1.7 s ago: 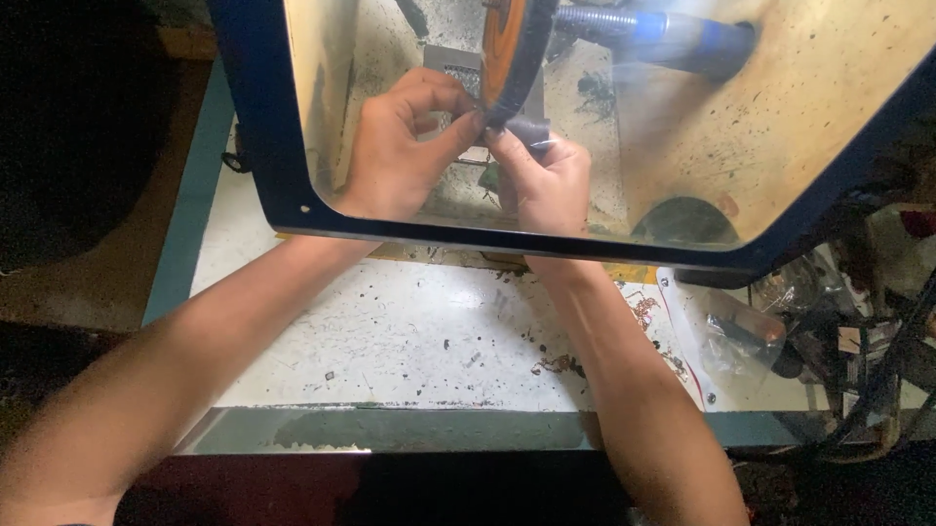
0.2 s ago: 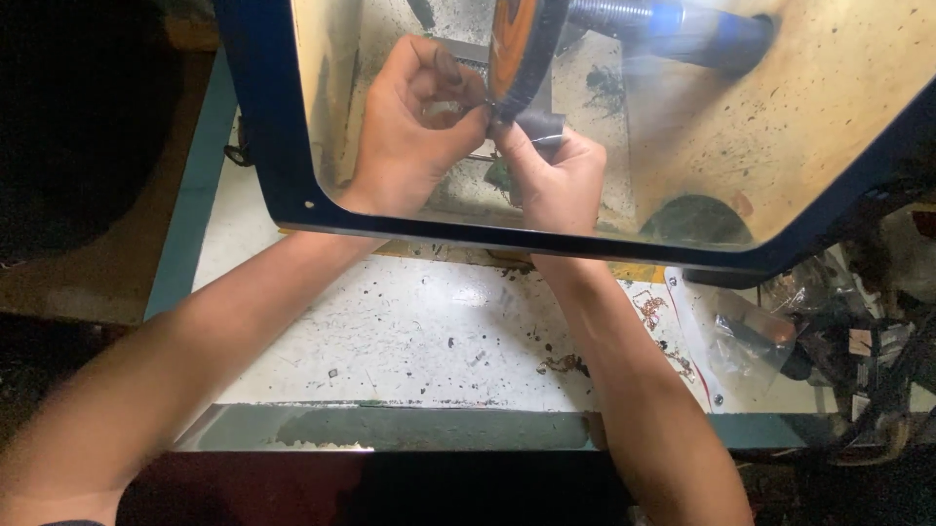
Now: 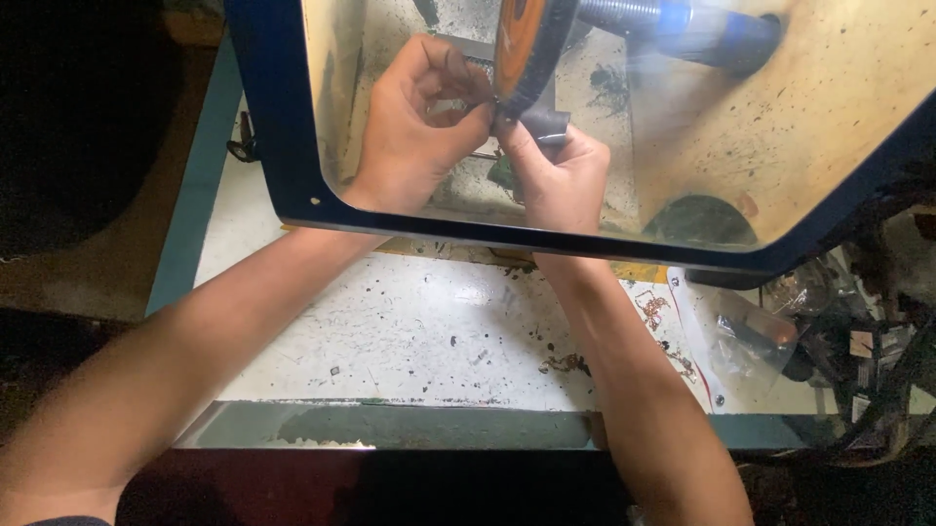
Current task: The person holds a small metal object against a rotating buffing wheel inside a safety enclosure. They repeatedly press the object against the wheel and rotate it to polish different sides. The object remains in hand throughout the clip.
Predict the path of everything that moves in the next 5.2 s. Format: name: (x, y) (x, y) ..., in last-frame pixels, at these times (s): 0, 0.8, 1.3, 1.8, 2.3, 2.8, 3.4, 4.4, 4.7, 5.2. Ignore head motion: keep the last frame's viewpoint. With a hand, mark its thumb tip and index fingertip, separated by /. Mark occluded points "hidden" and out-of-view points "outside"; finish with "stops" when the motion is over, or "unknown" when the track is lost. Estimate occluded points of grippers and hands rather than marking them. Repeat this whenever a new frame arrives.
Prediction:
small thin metal jewelry piece: (499, 115) (498, 123) (498, 121) (501, 117) (501, 119) (500, 114) (494, 116) (509, 130) (497, 126) (489, 135)
left hand: (505, 105)/(468, 82) (491, 132)/(493, 111) (499, 114)/(491, 101) (501, 111)/(498, 107) (495, 114)/(489, 81) (497, 107)/(470, 73) (480, 108)/(458, 73) (492, 145)/(493, 114) (479, 111)/(480, 92) (470, 103)/(474, 82)
right hand: (501, 114)/(500, 132) (489, 119)/(545, 78) (491, 116)/(544, 82) (497, 110)/(559, 60) (498, 125)/(586, 67) (499, 119)/(554, 67) (513, 122)/(543, 92) (521, 121)/(577, 72) (503, 145)/(523, 104) (482, 154)/(484, 145)

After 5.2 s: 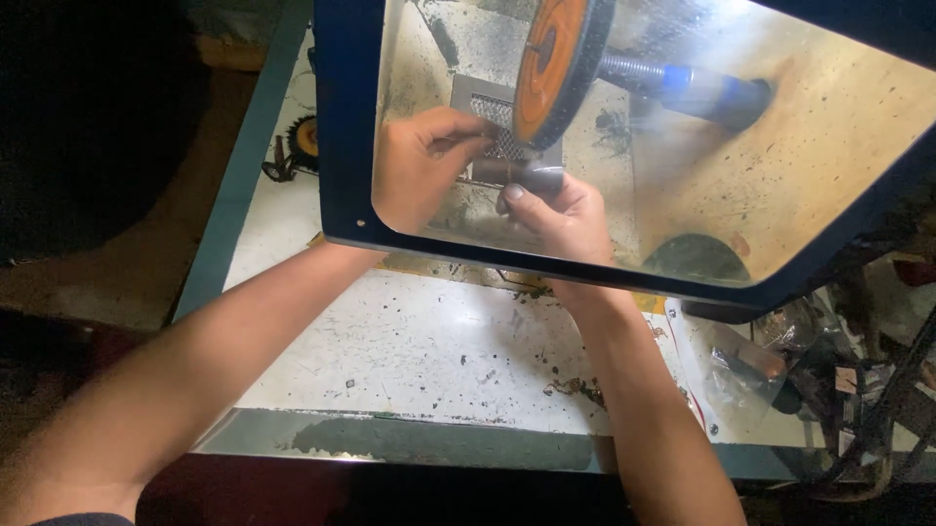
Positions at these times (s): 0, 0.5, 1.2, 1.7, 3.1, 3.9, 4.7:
small thin metal jewelry piece: (507, 169) (524, 162) (520, 163) (523, 163) (519, 156) (510, 176) (509, 189)
left hand: (491, 140)/(496, 122) (509, 154)/(518, 136) (515, 151)/(522, 132) (518, 146)/(520, 131) (508, 147)/(517, 137) (521, 167)/(501, 159) (507, 183)/(497, 171)
right hand: (501, 186)/(502, 178) (524, 165)/(522, 167) (521, 166)/(521, 164) (517, 175)/(518, 169) (519, 154)/(517, 168) (500, 188)/(494, 170) (512, 189)/(530, 157)

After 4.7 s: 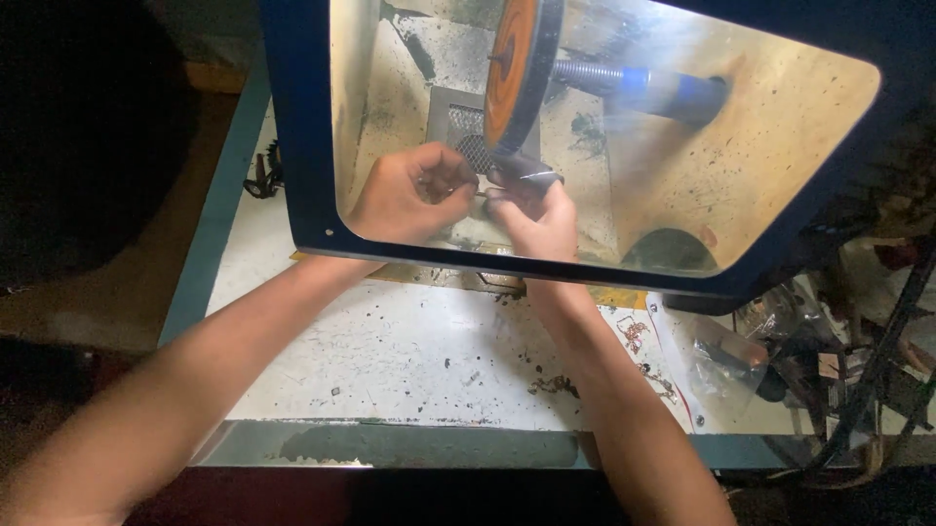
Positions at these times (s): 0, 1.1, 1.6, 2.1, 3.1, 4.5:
small thin metal jewelry piece: (483, 194) (495, 168) (494, 167) (495, 169) (495, 169) (481, 175)
left hand: (481, 189)/(470, 178) (480, 159)/(492, 145) (484, 155)/(494, 137) (476, 157)/(492, 139) (482, 156)/(496, 142) (447, 148)/(461, 147)
right hand: (485, 194)/(502, 162) (493, 177)/(494, 165) (490, 170)/(491, 168) (486, 178)/(490, 172) (481, 175)/(484, 169) (472, 181)/(480, 169)

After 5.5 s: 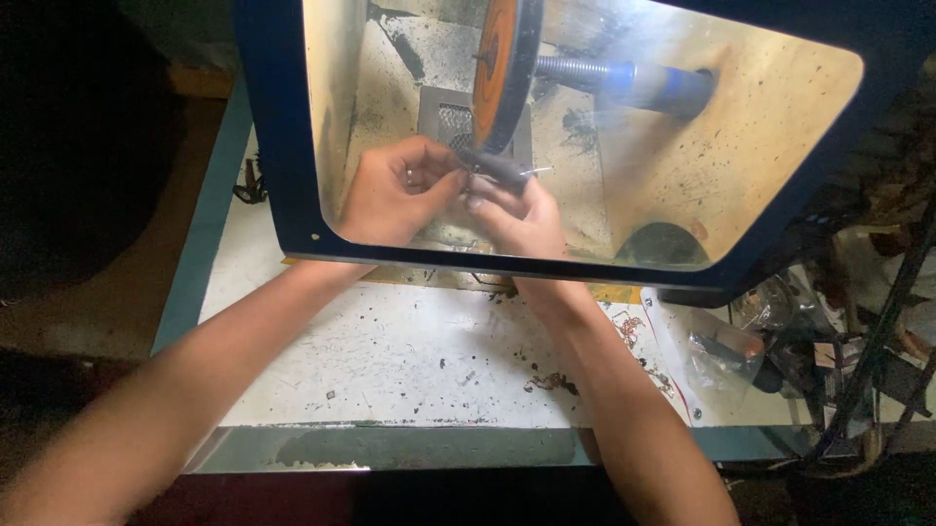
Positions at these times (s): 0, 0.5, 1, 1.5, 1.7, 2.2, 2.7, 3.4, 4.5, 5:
small thin metal jewelry piece: (468, 181) (474, 183) (488, 168) (489, 164) (487, 167) stops
left hand: (461, 175)/(464, 164) (448, 146)/(454, 135) (474, 154)/(480, 145) (479, 158)/(480, 145) (483, 154)/(486, 150) (479, 164)/(491, 150) (477, 163)/(487, 150) (471, 158)/(470, 144) (467, 164)/(478, 160) (442, 167)/(443, 128)
right hand: (454, 190)/(468, 157) (463, 202)/(461, 181) (485, 169)/(483, 168) (486, 163)/(481, 167) (479, 168)/(481, 170) (486, 166)/(486, 170) (482, 165)/(480, 171) (470, 190)/(469, 182) (487, 172)/(480, 168) (478, 176)/(473, 173)

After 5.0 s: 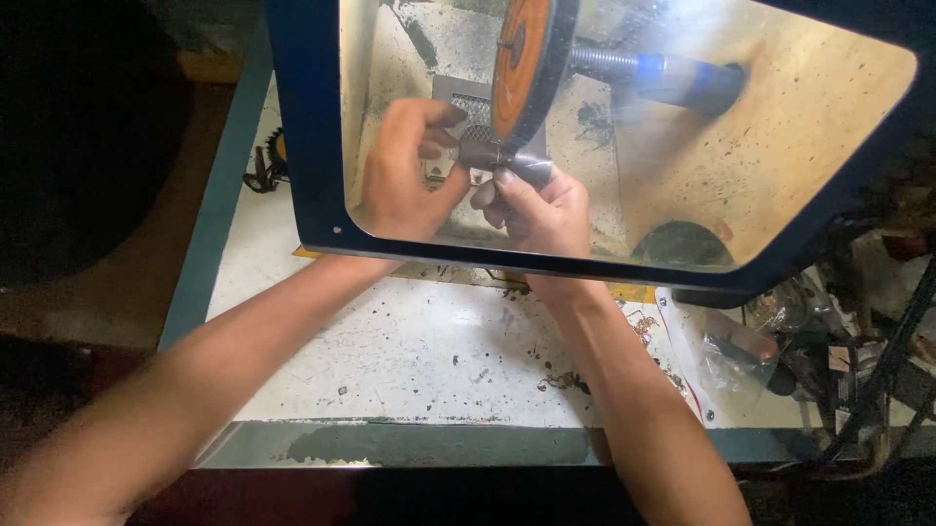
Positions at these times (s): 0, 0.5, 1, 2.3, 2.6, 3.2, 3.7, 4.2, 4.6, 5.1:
small thin metal jewelry piece: (500, 161) (495, 168) (488, 162) (494, 154) (495, 156) (487, 178) (497, 151) (493, 149) (491, 163) (486, 177)
left hand: (458, 159)/(462, 118) (500, 170)/(494, 177) (469, 148)/(464, 149) (485, 149)/(478, 122) (485, 149)/(481, 129) (475, 179)/(486, 164) (490, 150)/(479, 132) (487, 146)/(476, 125) (480, 160)/(477, 138) (475, 172)/(476, 162)
right hand: (496, 170)/(490, 166) (495, 183)/(488, 180) (521, 164)/(510, 174) (499, 150)/(492, 162) (496, 155)/(485, 171) (490, 189)/(481, 191) (501, 156)/(496, 167) (498, 155)/(492, 168) (493, 175)/(479, 179) (492, 185)/(479, 187)

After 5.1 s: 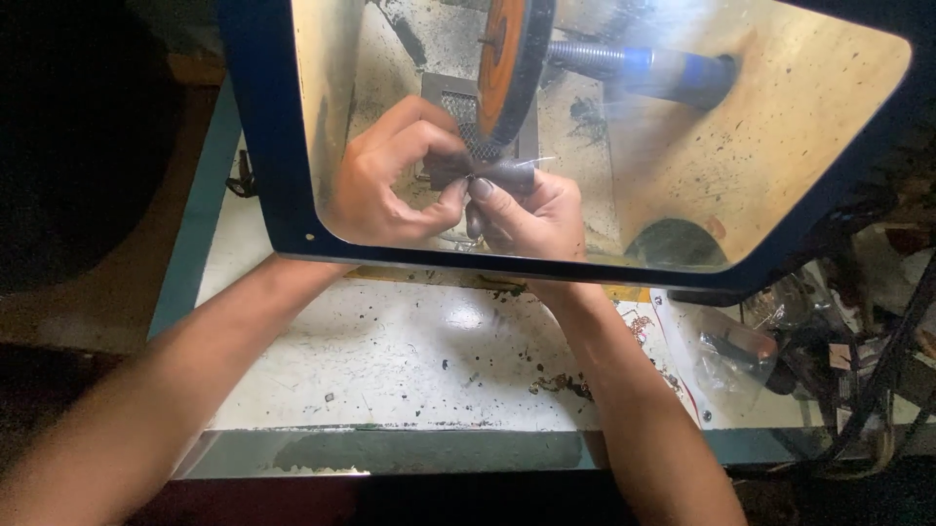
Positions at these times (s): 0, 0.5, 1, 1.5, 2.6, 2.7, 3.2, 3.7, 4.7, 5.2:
small thin metal jewelry piece: (471, 177) (474, 167) (486, 155) (481, 163) (485, 173) (486, 171) (486, 151) (484, 156) (480, 175) (482, 192)
left hand: (460, 172)/(459, 161) (467, 149)/(475, 144) (474, 150)/(465, 130) (476, 156)/(462, 123) (486, 171)/(472, 161) (474, 162)/(449, 146) (482, 139)/(435, 131) (479, 152)/(438, 144) (469, 165)/(482, 156) (472, 184)/(488, 172)
right hand: (477, 185)/(465, 187) (480, 167)/(475, 181) (494, 151)/(493, 164) (490, 156)/(477, 167) (478, 175)/(518, 138) (482, 168)/(536, 140) (489, 154)/(541, 131) (479, 162)/(553, 98) (486, 179)/(554, 126) (465, 189)/(518, 125)

